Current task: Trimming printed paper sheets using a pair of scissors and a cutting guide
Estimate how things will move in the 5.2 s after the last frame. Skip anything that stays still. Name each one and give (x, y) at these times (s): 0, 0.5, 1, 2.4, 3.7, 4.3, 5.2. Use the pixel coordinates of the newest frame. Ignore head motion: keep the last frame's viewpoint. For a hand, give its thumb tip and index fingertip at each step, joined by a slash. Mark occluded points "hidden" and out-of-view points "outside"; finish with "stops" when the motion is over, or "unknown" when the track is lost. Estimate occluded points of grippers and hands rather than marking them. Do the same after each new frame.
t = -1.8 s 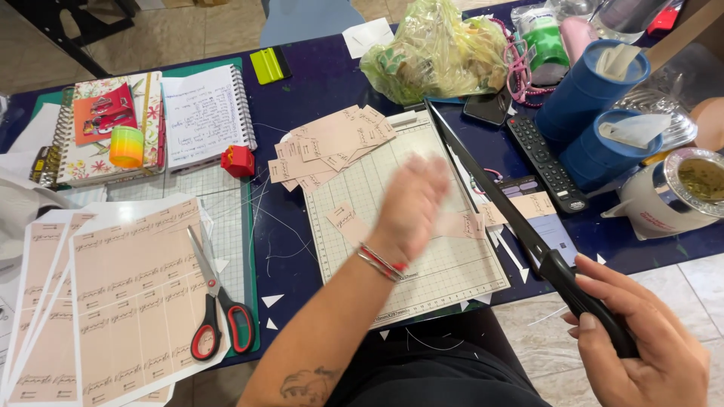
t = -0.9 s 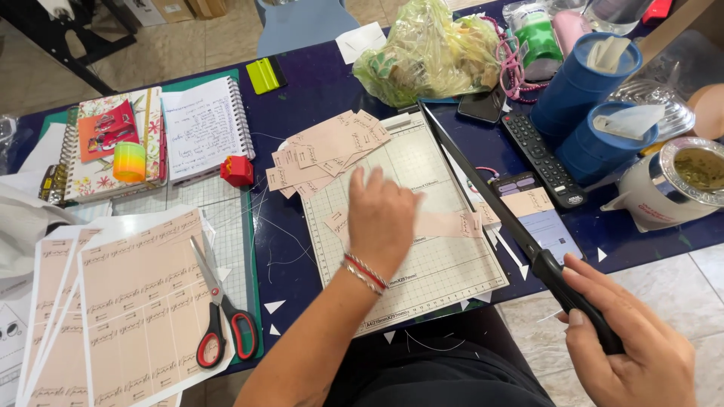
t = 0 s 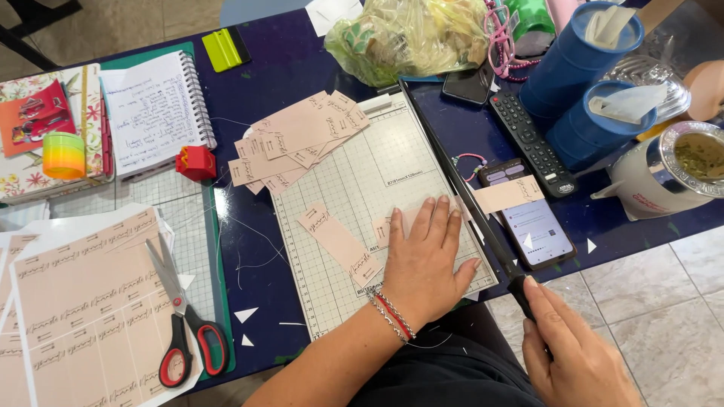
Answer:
pink printed paper label: (419, 224) (417, 226) (416, 225) (418, 226) (417, 225) (418, 227) (429, 296)
left hand: (480, 260)/(458, 209) (481, 262)/(457, 209) (483, 263)/(456, 210) (479, 261)/(460, 211) (481, 263)/(460, 209) (482, 263)/(461, 209) (466, 309)/(463, 309)

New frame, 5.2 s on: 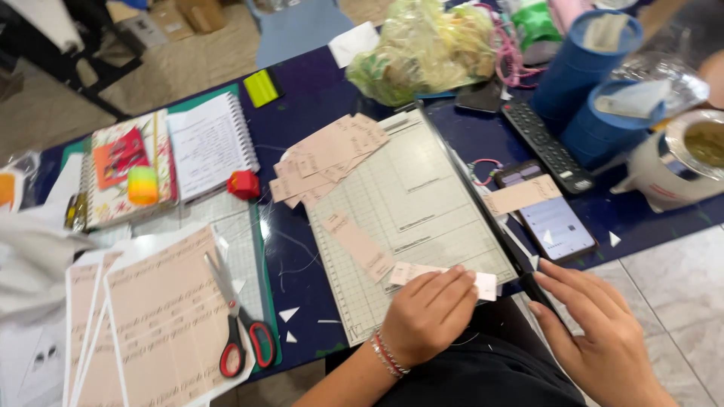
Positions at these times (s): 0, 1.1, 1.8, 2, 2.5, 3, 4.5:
black paper cutter blade arm: (524, 272) (527, 274) (526, 266) (525, 270) (539, 206) (551, 216) (533, 257)
pink printed paper label: (443, 280) (446, 292) (324, 146) stops
pink printed paper label: (359, 245) (359, 245) (359, 245) (357, 270) (421, 216) (440, 206) (460, 193)
left hand: (479, 292)/(477, 293) (469, 321)/(473, 323) (340, 232)/(344, 209) (364, 300)/(354, 263) (486, 200)/(494, 192) (387, 100)/(360, 98) (467, 211)/(453, 174)
right hand: (535, 303)/(537, 278) (542, 320)/(544, 318) (531, 319)/(538, 255) (537, 314)/(530, 260) (594, 277)/(599, 221) (605, 285)/(611, 233) (558, 315)/(547, 263)

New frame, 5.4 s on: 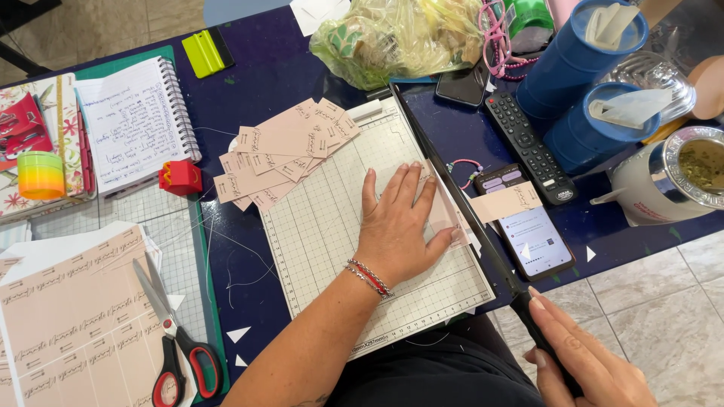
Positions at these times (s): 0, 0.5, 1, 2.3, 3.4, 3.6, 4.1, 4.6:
pink printed paper label: (439, 207) (440, 207) (440, 207) (437, 207) (397, 231) (403, 238) stops
left hand: (455, 230)/(433, 178) (456, 229)/(432, 177) (458, 232)/(434, 178) (459, 234)/(434, 178) (453, 276)/(442, 226) (466, 275)/(444, 216) (471, 277)/(451, 217) (474, 277)/(451, 218)
right hand: (546, 348)/(535, 302) (542, 347)/(532, 302) (541, 351)/(531, 301) (525, 346)/(519, 303) (538, 345)/(533, 305) (540, 345)/(536, 296) (533, 344)/(526, 302) (533, 344)/(526, 299)

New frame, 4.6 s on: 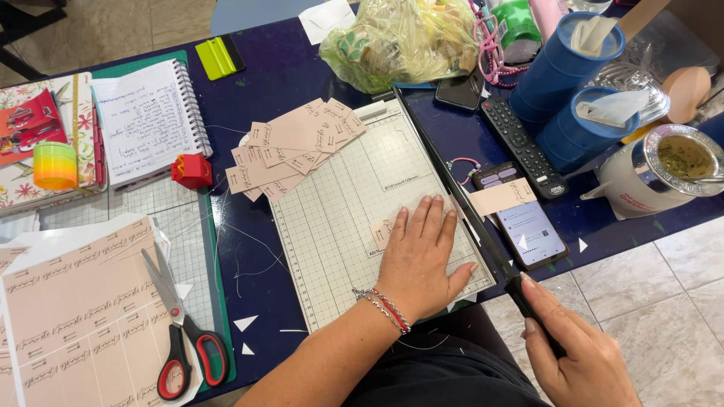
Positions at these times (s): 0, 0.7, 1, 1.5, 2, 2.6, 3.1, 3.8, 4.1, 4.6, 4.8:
pink printed paper label: (414, 226) (414, 226) (414, 225) (413, 225) (415, 226) (426, 294) (421, 309) (374, 287) (382, 302) (450, 365) (463, 365)
pink printed paper label: (501, 197) (501, 197) (501, 197) (501, 197) (501, 197) (504, 194) (554, 223) (527, 265) (506, 289) (483, 339) (487, 322)
left hand: (476, 265)/(453, 210) (477, 265)/(453, 209) (478, 264)/(453, 208) (477, 266)/(454, 209) (475, 264)/(455, 211) (456, 314)/(464, 289) (452, 334)/(453, 341) (388, 312)/(388, 313) (381, 316)/(387, 320) (434, 363)/(444, 362) (450, 363)/(453, 364)
right hand: (534, 324)/(527, 280) (533, 325)/(527, 282) (532, 324)/(526, 282) (532, 323)/(527, 282) (521, 325)/(520, 287) (476, 206)/(473, 198) (530, 241)/(526, 242) (510, 291)/(505, 293) (513, 321)/(500, 315) (491, 343)/(495, 313) (490, 334)/(498, 308)

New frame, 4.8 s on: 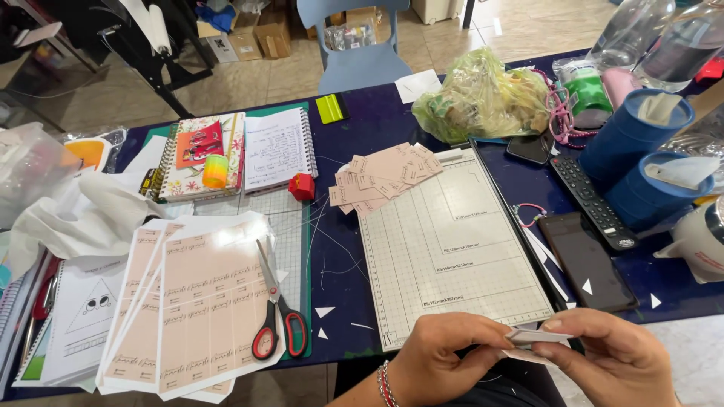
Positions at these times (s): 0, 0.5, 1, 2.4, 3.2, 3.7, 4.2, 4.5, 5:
black paper cutter blade arm: (559, 305) (559, 305) (559, 305) (582, 279) (589, 277) (576, 299) (565, 309) stops
pink printed paper label: (515, 352) (376, 183) stops
pink printed paper label: (540, 336) (557, 287) (499, 250) (477, 265) (482, 261) stops
left hand: (503, 350)/(506, 347) (371, 177)/(373, 167) (442, 221)/(446, 191) (541, 314)/(522, 263) (472, 158)/(452, 146) (540, 315)/(523, 259) (547, 318)/(525, 256) stops
right hand: (543, 354)/(552, 329) (575, 318)/(574, 324) (526, 306)/(506, 272) (624, 343)/(620, 289) (649, 331)/(626, 283) (591, 356)/(595, 309) (582, 366)/(580, 315) (579, 364)/(578, 316) (577, 360)/(577, 315)

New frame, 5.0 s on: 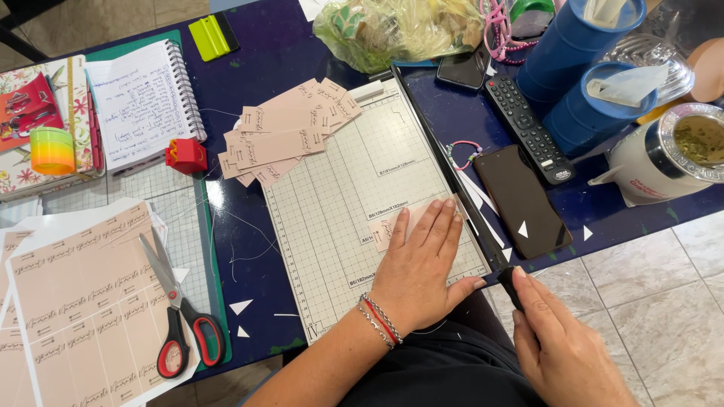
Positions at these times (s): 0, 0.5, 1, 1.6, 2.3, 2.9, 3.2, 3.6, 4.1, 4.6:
black paper cutter blade arm: (501, 268) (502, 268) (501, 269) (500, 270) (505, 271) (500, 261) (501, 266) (504, 265) (526, 220) (547, 242)
pink printed paper label: (285, 119) (285, 119) (285, 119) (285, 119) (285, 119) (285, 118) (280, 108) (401, 233) (426, 261) (426, 261)
pink printed paper label: (414, 225) (415, 225) (413, 225) (415, 226) (377, 259) (278, 151) stops
left hand: (485, 282)/(461, 212) (485, 283)/(462, 212) (487, 283)/(461, 212) (482, 277)/(462, 214) (417, 259)/(412, 281) (265, 111)/(225, 80) (245, 96)/(230, 75) (362, 237)/(363, 230) (467, 169)/(482, 166) (425, 261)/(438, 234)
right hand: (516, 318)/(516, 273) (516, 319)/(516, 273) (518, 319)/(517, 274) (514, 319)/(513, 275) (511, 289)/(510, 253) (498, 276)/(500, 236) (493, 300)/(498, 244) (530, 318)/(513, 268) (597, 304)/(579, 225) (600, 324)/(581, 245)

